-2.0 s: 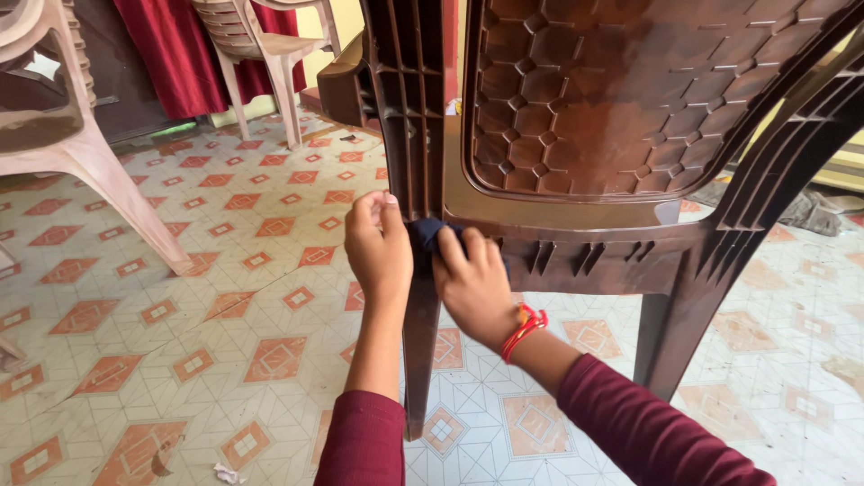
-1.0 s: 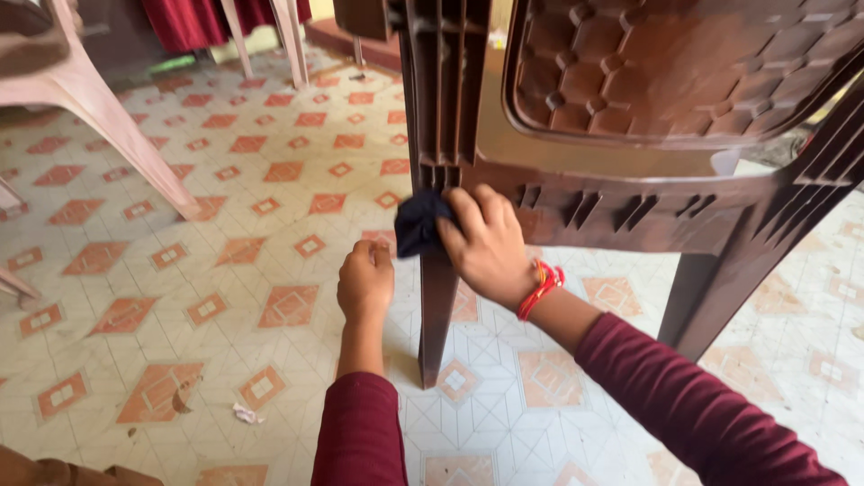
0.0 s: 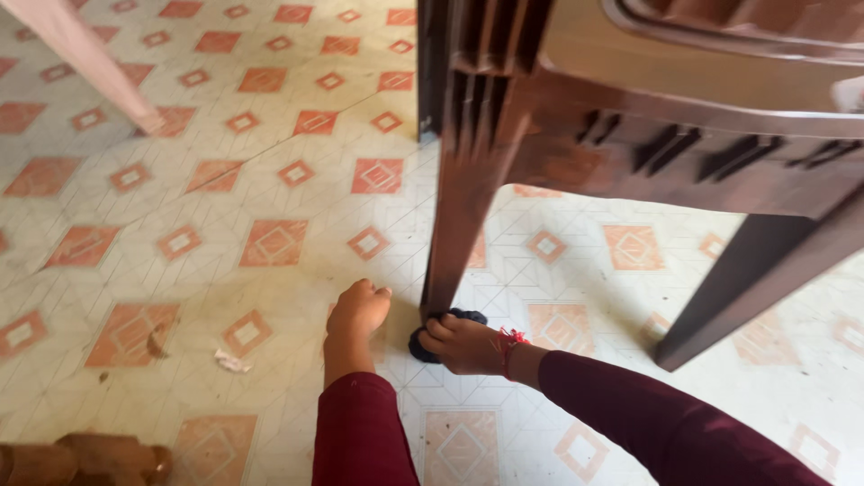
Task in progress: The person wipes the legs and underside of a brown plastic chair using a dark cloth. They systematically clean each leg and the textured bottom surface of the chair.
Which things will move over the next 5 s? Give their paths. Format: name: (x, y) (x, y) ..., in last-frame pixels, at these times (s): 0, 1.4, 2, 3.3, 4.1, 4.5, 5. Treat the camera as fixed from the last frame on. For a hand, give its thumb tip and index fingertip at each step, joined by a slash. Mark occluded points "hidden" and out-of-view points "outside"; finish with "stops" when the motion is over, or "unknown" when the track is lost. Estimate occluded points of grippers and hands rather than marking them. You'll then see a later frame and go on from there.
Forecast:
dark navy cloth: (437, 335) (625, 154) (765, 99) (677, 226) outside outside outside
left hand: (385, 286)/(371, 289) (621, 152)/(582, 69) (664, 132)/(651, 49) (687, 132)/(673, 57) (703, 141)/(694, 67) (703, 140)/(699, 62) (723, 145)/(711, 66)
right hand: (448, 351)/(447, 343) (661, 203)/(660, 160) (789, 142)/(810, 108) (661, 258)/(687, 215) outside (849, 153)/outside outside

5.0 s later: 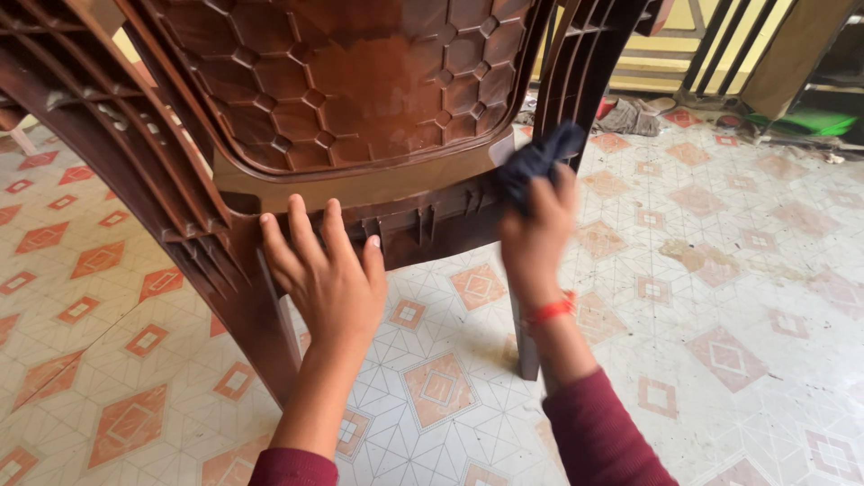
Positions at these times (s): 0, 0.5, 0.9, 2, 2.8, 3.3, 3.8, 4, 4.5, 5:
dark navy cloth: (537, 165) (478, 235) (522, 268) (522, 357) (528, 269) (473, 266) (491, 285) (493, 251) (498, 297) (500, 318)
left hand: (374, 242)/(332, 206) (433, 245)/(404, 199) (458, 249)/(435, 204) (493, 312)/(488, 280) (484, 314)/(477, 296) (463, 254)/(457, 243) (499, 289)/(489, 278) (501, 250)/(490, 236) (507, 309)/(499, 298) (505, 319)/(507, 311)
right hand: (516, 208)/(514, 177) (487, 263)/(482, 237) (526, 288)/(527, 260) (526, 356)/(534, 351) (515, 281)/(522, 270) (489, 313)/(491, 286) (541, 286)/(524, 276) (541, 287)/(520, 279) (545, 288)/(523, 280) (545, 291)/(524, 287)

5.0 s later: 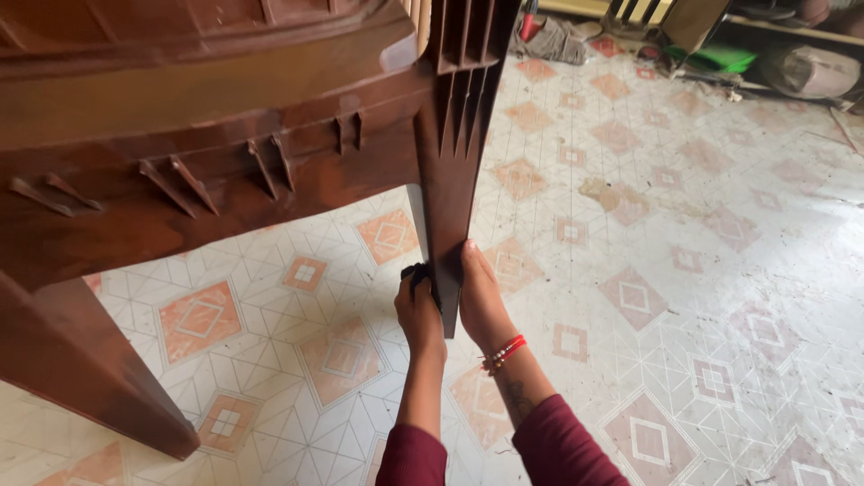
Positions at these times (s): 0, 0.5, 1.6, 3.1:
dark navy cloth: (419, 278) (491, 171) hidden hidden
left hand: (424, 280)/(428, 267) (452, 197)/(468, 155) unknown
right hand: (471, 244)/(446, 239) (495, 205)/(524, 142) unknown

